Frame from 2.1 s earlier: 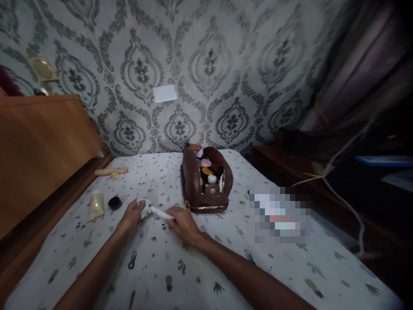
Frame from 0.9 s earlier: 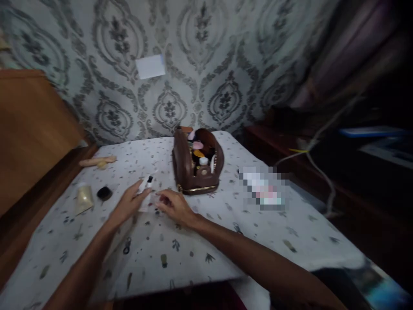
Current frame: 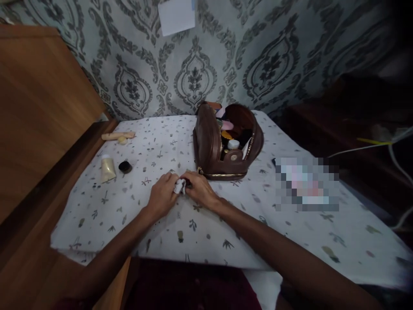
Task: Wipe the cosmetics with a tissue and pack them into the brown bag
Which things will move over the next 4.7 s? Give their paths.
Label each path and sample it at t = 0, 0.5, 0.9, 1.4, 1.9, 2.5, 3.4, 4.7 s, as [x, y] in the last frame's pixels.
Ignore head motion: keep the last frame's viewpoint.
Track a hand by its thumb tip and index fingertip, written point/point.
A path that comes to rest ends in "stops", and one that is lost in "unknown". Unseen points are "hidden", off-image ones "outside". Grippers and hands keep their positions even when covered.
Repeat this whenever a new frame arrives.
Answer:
slim white cosmetic tube: [184, 183] [169, 185] [174, 184] [174, 183] [170, 182] [171, 182] [173, 181] [163, 178]
white tissue: [179, 186] [154, 180] [166, 186] [167, 186] [153, 183] [158, 182] [165, 180] [175, 189]
left hand: [178, 184]/[179, 186] [149, 184]/[155, 180] [163, 189]/[169, 181] [159, 188]/[168, 180] [146, 187]/[154, 180] [150, 185]/[160, 177] [156, 186]/[167, 175] [165, 190]/[179, 182]

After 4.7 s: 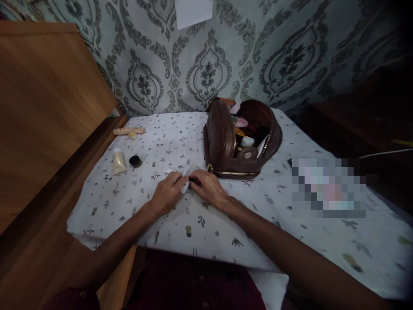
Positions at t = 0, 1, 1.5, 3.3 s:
slim white cosmetic tube: [173, 173] [175, 170] [175, 168] [219, 164]
white tissue: [185, 185] [184, 182] [184, 181] [196, 181]
left hand: [174, 185]/[188, 178] [173, 183]/[185, 175] [174, 183]/[186, 174] [204, 173]/[198, 170]
right hand: [190, 181]/[189, 183] [190, 180]/[190, 182] [192, 178]/[188, 177] [214, 174]/[215, 165]

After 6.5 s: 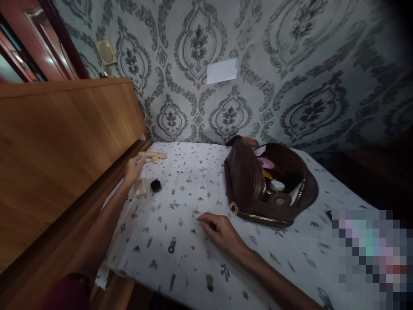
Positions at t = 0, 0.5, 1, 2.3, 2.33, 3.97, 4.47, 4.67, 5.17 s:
white tissue: hidden hidden [168, 181] [204, 217] [205, 217] [245, 246] [205, 208] [202, 211] [200, 224]
pale yellow tube with white cap: [140, 187] [138, 190] [170, 201] [208, 233] [209, 233] hidden [222, 232] [218, 230] [209, 222]
left hand: [145, 158]/[147, 163] [146, 175]/[141, 177] [183, 185]/[179, 186] [224, 204]/[210, 211] [224, 202]/[210, 209] [227, 246]/[252, 249] [207, 207]/[213, 199] [203, 209]/[213, 203] [194, 221]/[204, 215]
right hand: [202, 222]/[196, 225] [204, 225]/[196, 224] [201, 237]/[193, 223] [216, 253]/[208, 239] [216, 252]/[208, 238] unknown

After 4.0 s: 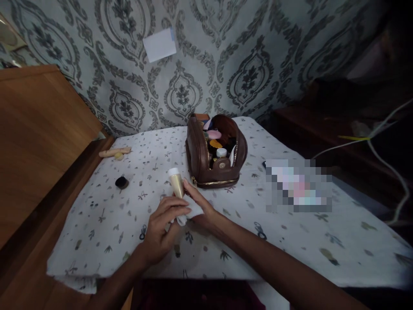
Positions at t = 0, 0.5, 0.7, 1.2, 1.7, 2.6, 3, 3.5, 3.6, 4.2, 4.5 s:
white tissue: [189, 210] [160, 189] [155, 193] [161, 205] [178, 204] [161, 195] [156, 195] [178, 207] [175, 207] [152, 214] [164, 217]
pale yellow tube with white cap: hidden [173, 206] [169, 207] [170, 201] [178, 200] [171, 200] [167, 200] [165, 198] [165, 200] [164, 211] [167, 213]
left hand: [176, 216]/[193, 211] [161, 188]/[166, 179] [155, 191]/[163, 183] [155, 204]/[164, 195] [171, 202]/[180, 198] [157, 194]/[165, 190] [152, 195]/[160, 190] [170, 203]/[180, 198] [167, 202]/[174, 201] [148, 212]/[154, 210] [158, 213]/[166, 207]

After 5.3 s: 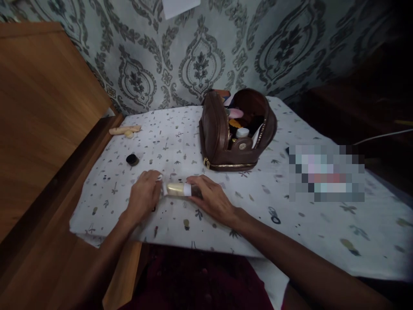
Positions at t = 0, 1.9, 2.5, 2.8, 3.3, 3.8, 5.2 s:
white tissue: [162, 185] [169, 194] [217, 118] hidden hidden hidden [209, 91]
pale yellow tube with white cap: [177, 189] [187, 209] [298, 118] [322, 58] [243, 75] [232, 81] hidden
left hand: [160, 180]/[164, 181] [184, 176]/[179, 182] [237, 83]/[230, 97] [226, 89]/[229, 92] [224, 92]/[225, 100] [223, 87]/[225, 96] [214, 89]/[216, 92]
right hand: [190, 195]/[184, 183] [190, 222]/[183, 188] [343, 110]/[309, 133] [344, 47]/[341, 71] [252, 63]/[249, 71] [234, 72]/[233, 78] [222, 101]/[219, 106]

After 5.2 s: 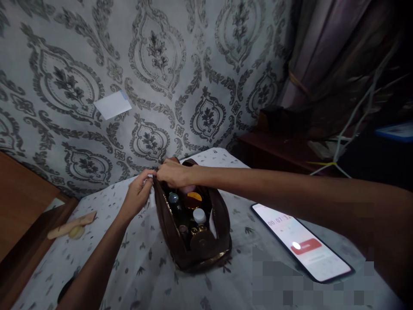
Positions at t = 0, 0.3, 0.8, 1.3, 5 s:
white tissue: [150, 177] [152, 179] [157, 179] [158, 178] [159, 172]
left hand: [153, 177]/[158, 175] [156, 177]/[163, 174] [168, 178]/[169, 180] [169, 179]/[172, 180] [169, 173]/[173, 168]
right hand: [167, 180]/[167, 184] [167, 175]/[167, 177] [167, 171]/[168, 174] [177, 184]/[176, 185] [182, 175]/[172, 169]

